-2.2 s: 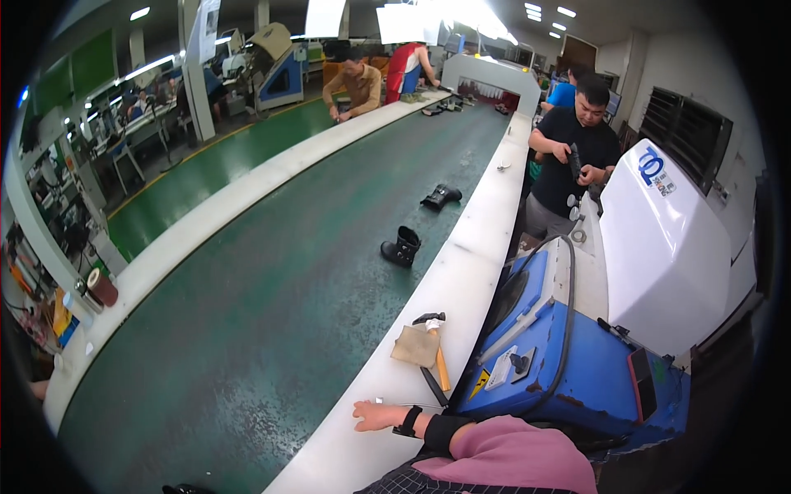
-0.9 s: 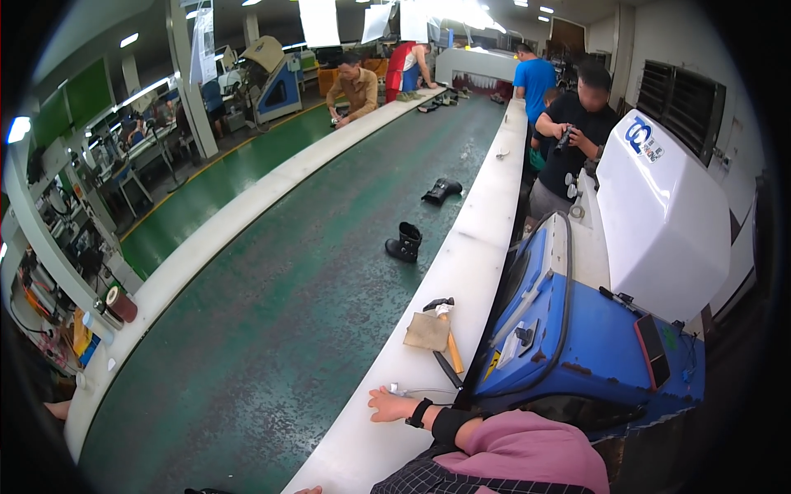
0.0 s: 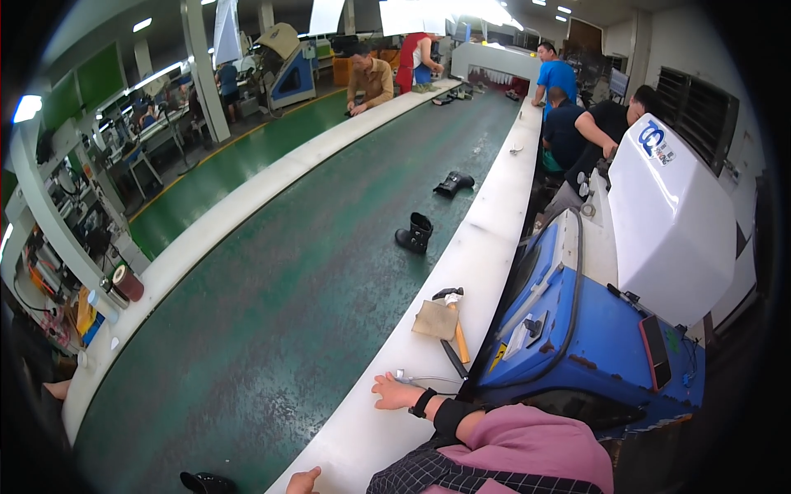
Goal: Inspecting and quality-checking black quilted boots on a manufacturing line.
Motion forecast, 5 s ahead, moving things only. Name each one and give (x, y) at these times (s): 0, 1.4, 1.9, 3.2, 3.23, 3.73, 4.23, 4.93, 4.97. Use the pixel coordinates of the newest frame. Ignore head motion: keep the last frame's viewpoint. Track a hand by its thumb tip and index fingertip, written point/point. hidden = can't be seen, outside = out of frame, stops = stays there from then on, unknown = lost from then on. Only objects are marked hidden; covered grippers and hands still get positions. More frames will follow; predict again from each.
short black boot with buckles: (414, 235) (414, 235) (414, 235) (341, 346) (340, 353) (333, 431) (342, 437) (349, 436) (349, 435)
left hand: (318, 470)/(315, 472) (321, 473)/(318, 485) (321, 473)/(320, 485) (319, 464)/(312, 465) (317, 462)/(310, 461) (322, 454)/(298, 440) (336, 456)/(311, 446) (347, 453)/(319, 441) (348, 453)/(320, 441)
right hand: (377, 406)/(374, 392) (373, 381)/(372, 370) (417, 260)/(430, 235) (373, 329)/(359, 332) (371, 334)/(357, 338) (352, 401)/(344, 412) (358, 411)/(351, 422) stops

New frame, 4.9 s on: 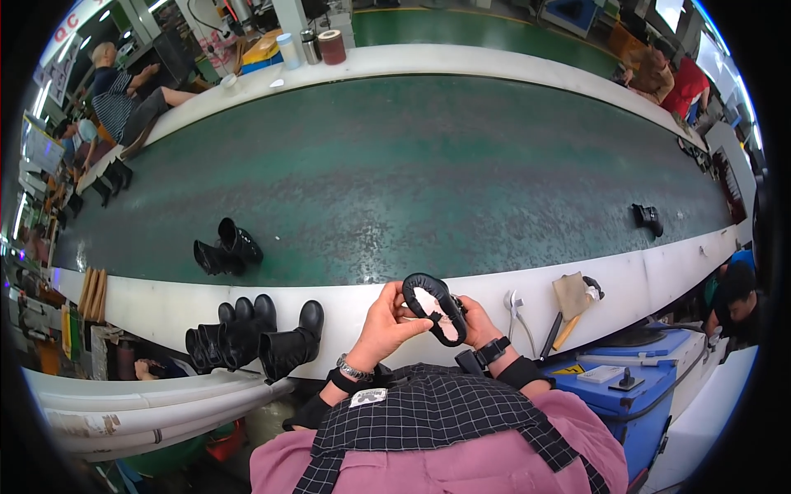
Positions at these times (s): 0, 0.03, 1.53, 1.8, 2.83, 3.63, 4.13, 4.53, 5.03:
short black boot with buckles: (435, 309) (435, 308) (439, 296) (435, 304) (499, 269) (581, 286) (614, 308) (614, 309) (603, 306)
tall black quilted boot: (290, 345) (290, 345) (290, 345) (290, 345) (286, 325) (411, 253) hidden hidden hidden
left hand: (431, 323)/(418, 290) (431, 323)/(418, 290) (430, 321)/(419, 286) (381, 339)/(383, 327) (306, 336)/(292, 323) (405, 267)/(419, 256) (291, 277)/(301, 288) (283, 329)/(269, 352) (266, 340)/(263, 335)
right hand: (455, 296)/(439, 298) (455, 295)/(439, 298) (458, 280)/(437, 286) (448, 286)/(432, 295) (518, 269)/(512, 265) (595, 300)/(590, 289) (624, 327)/(618, 304) (623, 326)/(617, 302) (610, 309)/(607, 299)

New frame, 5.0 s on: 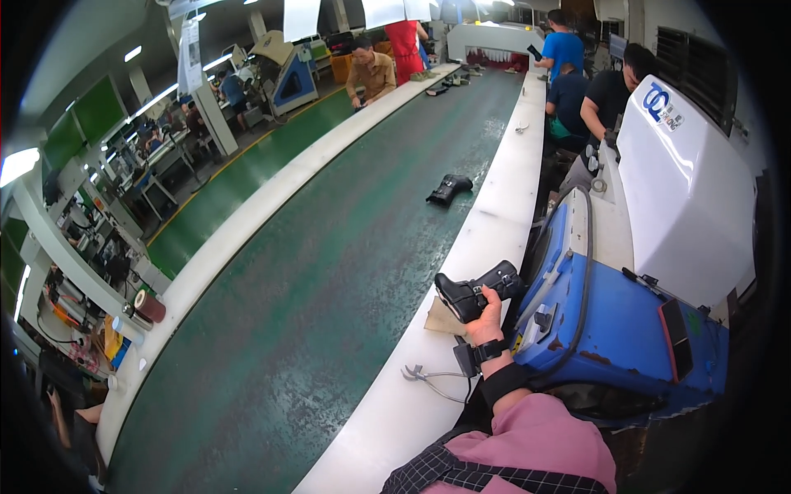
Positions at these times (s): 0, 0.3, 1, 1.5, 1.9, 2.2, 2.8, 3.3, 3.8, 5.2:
short black boot with buckles: (477, 293) (494, 278) (498, 254) (491, 267) (488, 269) stops
left hand: outside outside outside outside (348, 477)/(342, 473) (344, 463)/(337, 459) (334, 452)/(326, 446) (333, 445)/(325, 439) (335, 428)/(327, 421) outside
right hand: (485, 286)/(476, 283) (497, 275)/(499, 272) (496, 259)/(503, 254) (485, 278)/(496, 270) (484, 279)/(491, 277) (482, 281)/(488, 278) (461, 304)/(490, 291) (414, 407)/(406, 372) (423, 427)/(414, 406) (439, 414)/(426, 396)

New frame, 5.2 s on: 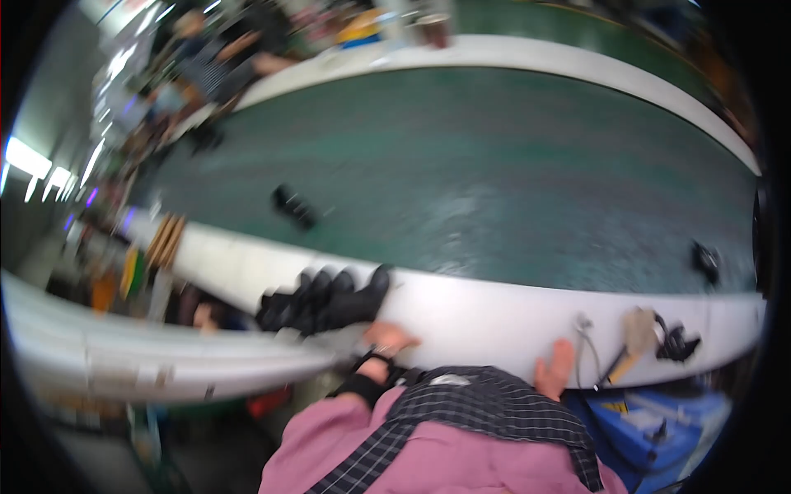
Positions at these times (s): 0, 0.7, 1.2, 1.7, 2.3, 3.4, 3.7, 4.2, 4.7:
left hand: (414, 344)/(392, 338) (421, 343)/(375, 325) (421, 344)/(375, 327) (437, 329)/(420, 316) (518, 269)/(516, 249) (481, 274)/(480, 260) (463, 283)/(463, 271) (331, 318)/(331, 309) (341, 319)/(342, 313)
right hand: (541, 363)/(558, 344) (548, 359)/(562, 340) (549, 359)/(563, 340) (532, 364)/(551, 346) (528, 352)/(544, 337) stops

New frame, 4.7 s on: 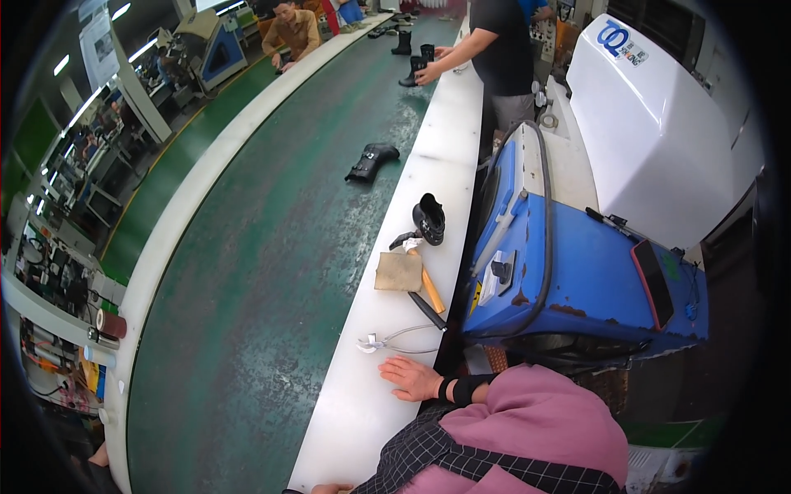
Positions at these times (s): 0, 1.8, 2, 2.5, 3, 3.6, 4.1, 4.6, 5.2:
left hand: outside (339, 486)/(336, 482) (338, 484)/(334, 481) (333, 481)/(330, 477) (324, 483)/(321, 479) (328, 472)/(325, 469) (322, 474)/(319, 471) (324, 477)/(321, 474) (327, 479)/(324, 476)

